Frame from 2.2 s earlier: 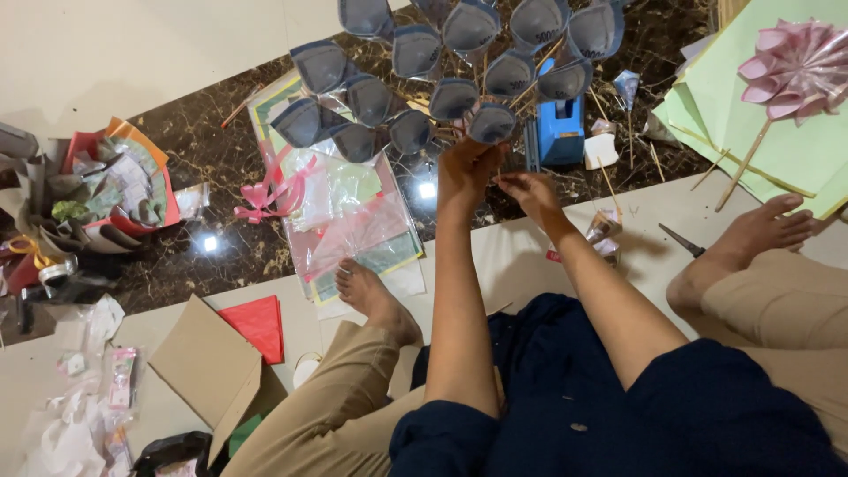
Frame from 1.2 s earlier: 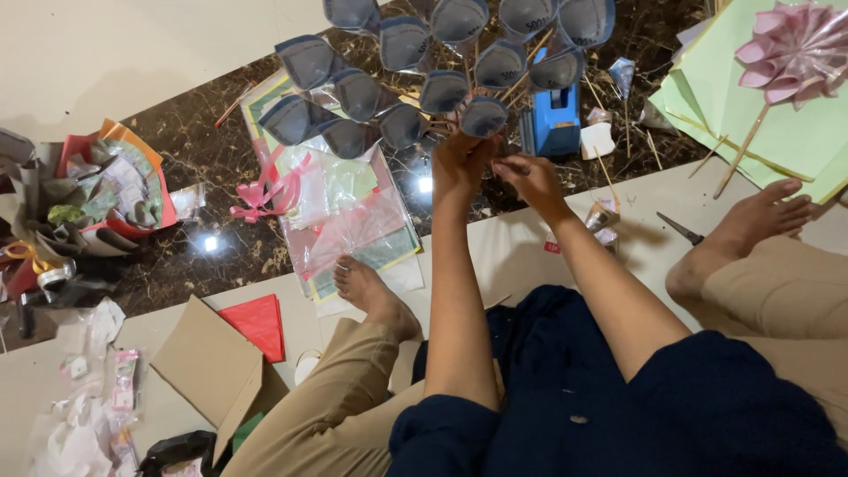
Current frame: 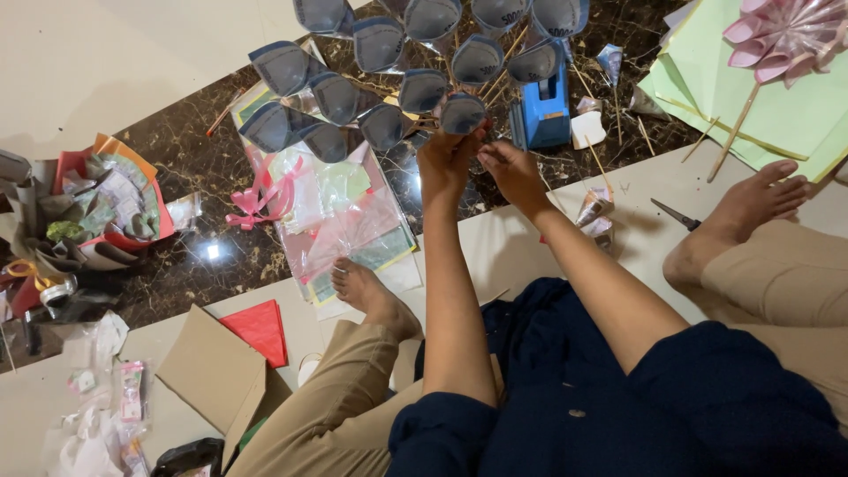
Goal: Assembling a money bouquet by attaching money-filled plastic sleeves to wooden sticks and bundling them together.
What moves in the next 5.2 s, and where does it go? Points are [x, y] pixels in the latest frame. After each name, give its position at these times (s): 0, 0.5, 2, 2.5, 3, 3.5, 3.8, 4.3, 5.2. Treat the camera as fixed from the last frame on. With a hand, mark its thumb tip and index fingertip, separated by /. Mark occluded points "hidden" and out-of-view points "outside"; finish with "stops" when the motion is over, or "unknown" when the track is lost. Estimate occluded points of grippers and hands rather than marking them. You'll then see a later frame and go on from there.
bouquet of blue money cones: [427, 60] [426, 61] [406, 69] [406, 69] [406, 69] [406, 69] [406, 69] [406, 69] [419, 71]
blue money cone on stick: [461, 114] [458, 112] [340, 80] [477, 208] [286, 71] [376, 24] [373, 42] [513, 61] [494, 119]
left hand: [481, 130]/[483, 123] [476, 131]/[482, 121] [474, 106]/[491, 108] [505, 107]/[487, 54] [471, 114]/[471, 98] [517, 115]/[524, 97] [517, 115]/[510, 89] [521, 144]/[522, 123] [480, 140]/[429, 117]
right hand: [480, 155]/[476, 149] [479, 151]/[475, 149] [485, 114]/[471, 110] [505, 101]/[494, 90] [525, 146]/[506, 141] [606, 151]/[577, 154] [641, 102]/[631, 82] [514, 129]/[509, 103] [480, 119]/[503, 158]

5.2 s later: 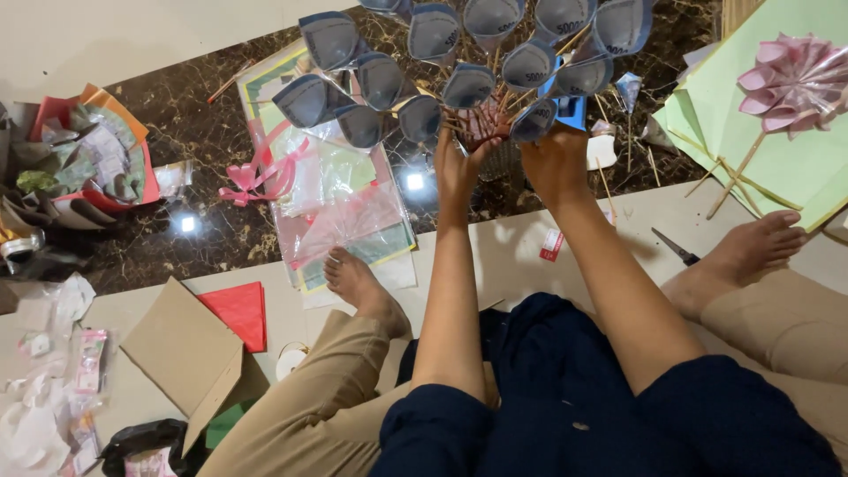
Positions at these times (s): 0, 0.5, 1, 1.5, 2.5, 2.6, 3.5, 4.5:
blue money cone on stick: [534, 119] [519, 117] [512, 113] [505, 105] [496, 112] [493, 113] [479, 138] [518, 113]
left hand: [509, 141]/[458, 110] [506, 138]/[462, 109] [504, 134]/[458, 104] [506, 136]/[458, 108] [510, 131]/[454, 108] [507, 131]/[451, 108] [482, 135]/[439, 116] [471, 152]/[455, 150]
right hand: [520, 118]/[537, 160] [510, 111]/[523, 148] [510, 113]/[515, 145] [506, 118]/[499, 117] [626, 172]/[636, 162] [625, 180]/[638, 169] [612, 127]/[600, 118] [633, 120]/[632, 106]

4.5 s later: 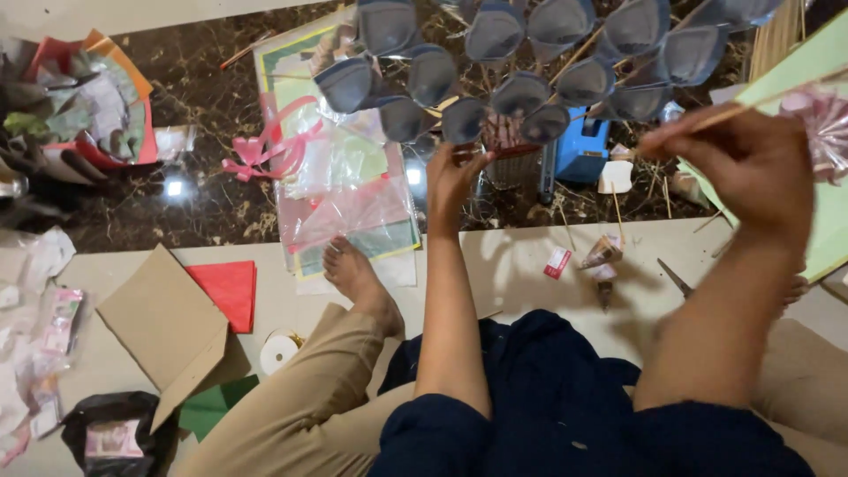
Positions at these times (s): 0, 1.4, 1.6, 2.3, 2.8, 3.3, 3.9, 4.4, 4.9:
bouquet of blue money cones: [510, 69] [508, 72] [507, 74] [507, 72] [506, 70] [504, 72] [496, 79] stops
blue money cone on stick: [545, 123] [538, 124] [536, 124] [536, 123] [536, 123] [535, 126] [525, 132] stops
blue money cone on stick: [782, 93] [487, 143] [485, 139] [491, 143] [485, 143] [486, 140] [479, 146] stops
left hand: [493, 155]/[475, 152] [492, 151]/[496, 142] stops
right hand: [668, 146]/[669, 133] [538, 158]/[529, 147] [540, 157]/[531, 146] [541, 156]/[532, 145] [523, 153]/[555, 124] [510, 170]/[513, 127] [503, 173]/[506, 126] [502, 167]/[505, 131] [515, 162]/[508, 135]

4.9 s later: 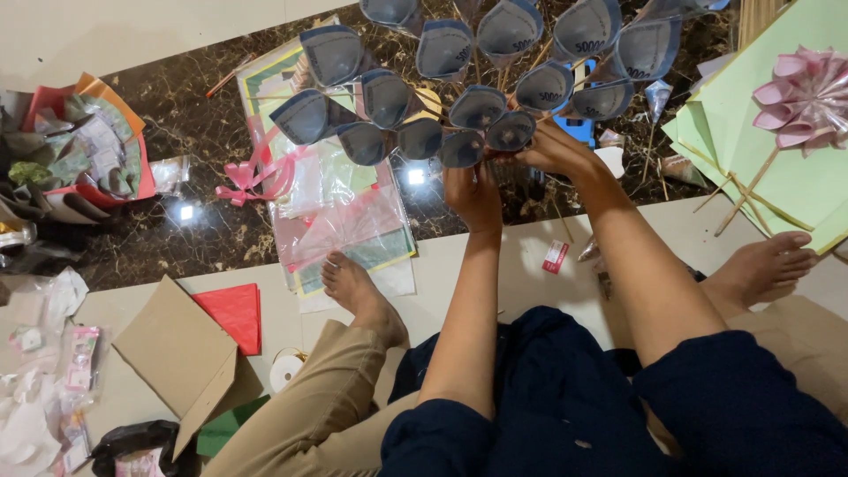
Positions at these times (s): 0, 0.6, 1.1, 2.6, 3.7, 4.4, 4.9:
blue money cone on stick: hidden hidden hidden [710, 128] [592, 124] [575, 118] [570, 129]
left hand: [475, 151]/[477, 141] [479, 148]/[481, 143] [483, 143]/[479, 139] [506, 154]/[473, 137] [508, 153]/[488, 143] [509, 153]/[488, 143] [503, 150]/[488, 142]
right hand: [503, 158]/[494, 132] [489, 163]/[491, 123] [513, 173]/[524, 108] [564, 137]/[566, 141] [529, 142]/[525, 141] [529, 143]/[520, 138] [527, 146]/[518, 144]

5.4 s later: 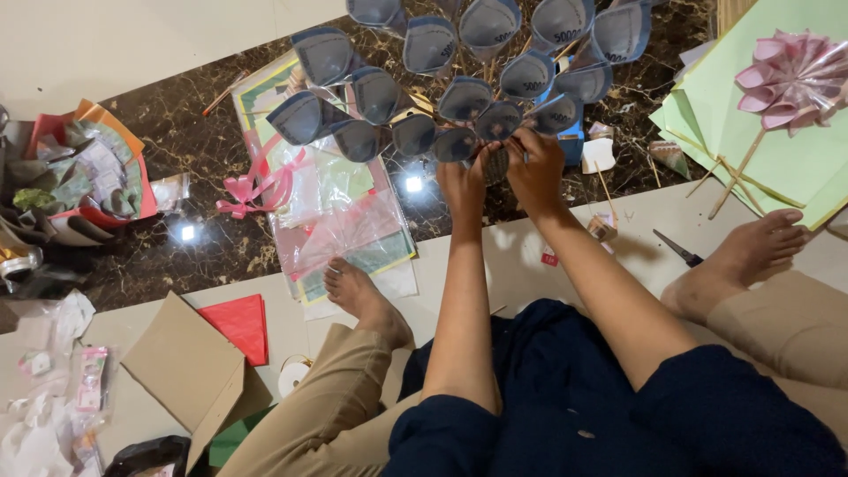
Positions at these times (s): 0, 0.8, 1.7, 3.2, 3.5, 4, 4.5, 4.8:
bouquet of blue money cones: [464, 76] [464, 75] [463, 68] [470, 65] [469, 47] [450, 27] [441, 9] [445, 8]
blue money cone on stick: [497, 121] [499, 121] [496, 114] [503, 93] [500, 80] [487, 52] [479, 34] [481, 33]
blue money cone on stick: [454, 143] [455, 144] [455, 138] [462, 114] [457, 101] [446, 75] [435, 58] [437, 57]
blue money cone on stick: [555, 114] [554, 119] [544, 112] [549, 90] [548, 78] [538, 49] [529, 32] [534, 31]
left hand: [489, 141]/[476, 138] [491, 146]/[471, 132] [484, 140]/[467, 132] [495, 141]/[453, 118] [491, 137]/[452, 116] [483, 128]/[444, 113] [482, 120]/[447, 104] [482, 120]/[447, 103]
right hand: [507, 134]/[502, 137] [510, 135]/[507, 138] [505, 132]/[506, 133] [521, 188]/[535, 162] [509, 240]/[509, 209] [530, 245]/[525, 223] [548, 235]/[549, 224] [548, 231]/[551, 211]

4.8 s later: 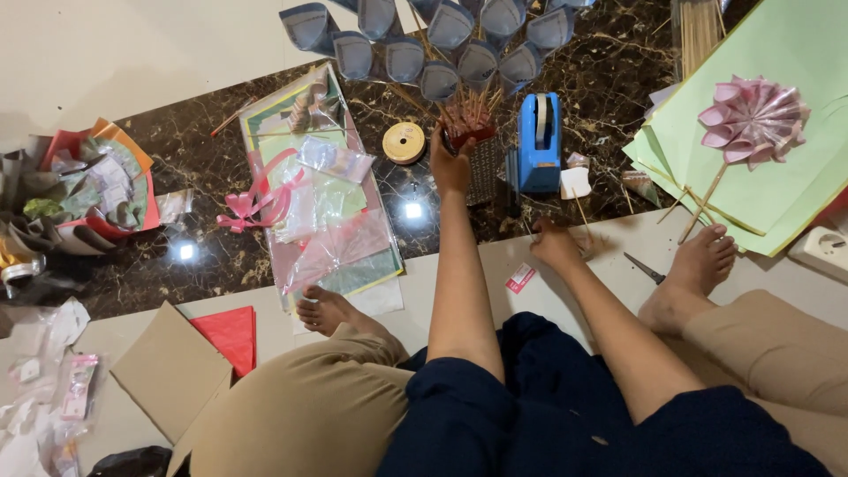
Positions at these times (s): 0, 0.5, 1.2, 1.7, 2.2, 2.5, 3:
bouquet of blue money cones: [448, 42] [447, 45] [446, 53] [453, 55] [456, 58] [457, 52] [456, 66]
blue money cone on stick: [521, 66] [519, 73] [516, 89] [528, 74] [531, 70] [532, 68] [530, 76]
right hand: [532, 246]/[535, 229] [535, 250]/[540, 239] [535, 258]/[539, 258] stops

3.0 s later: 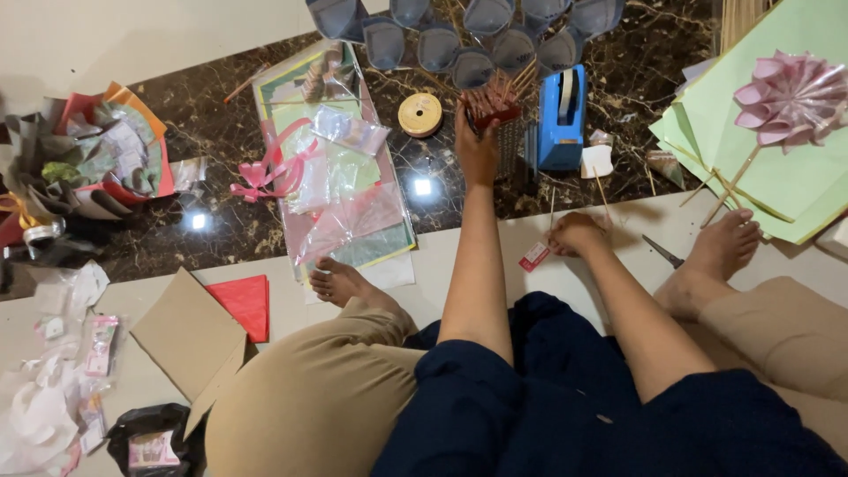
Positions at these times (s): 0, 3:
bouquet of blue money cones: [480, 37] [496, 46]
blue money cone on stick: [513, 49] [520, 97]
blue money cone on stick: [472, 69] [476, 115]
blue money cone on stick: [559, 49] [564, 98]
left hand: [497, 115]/[465, 101] [509, 140]/[470, 132]

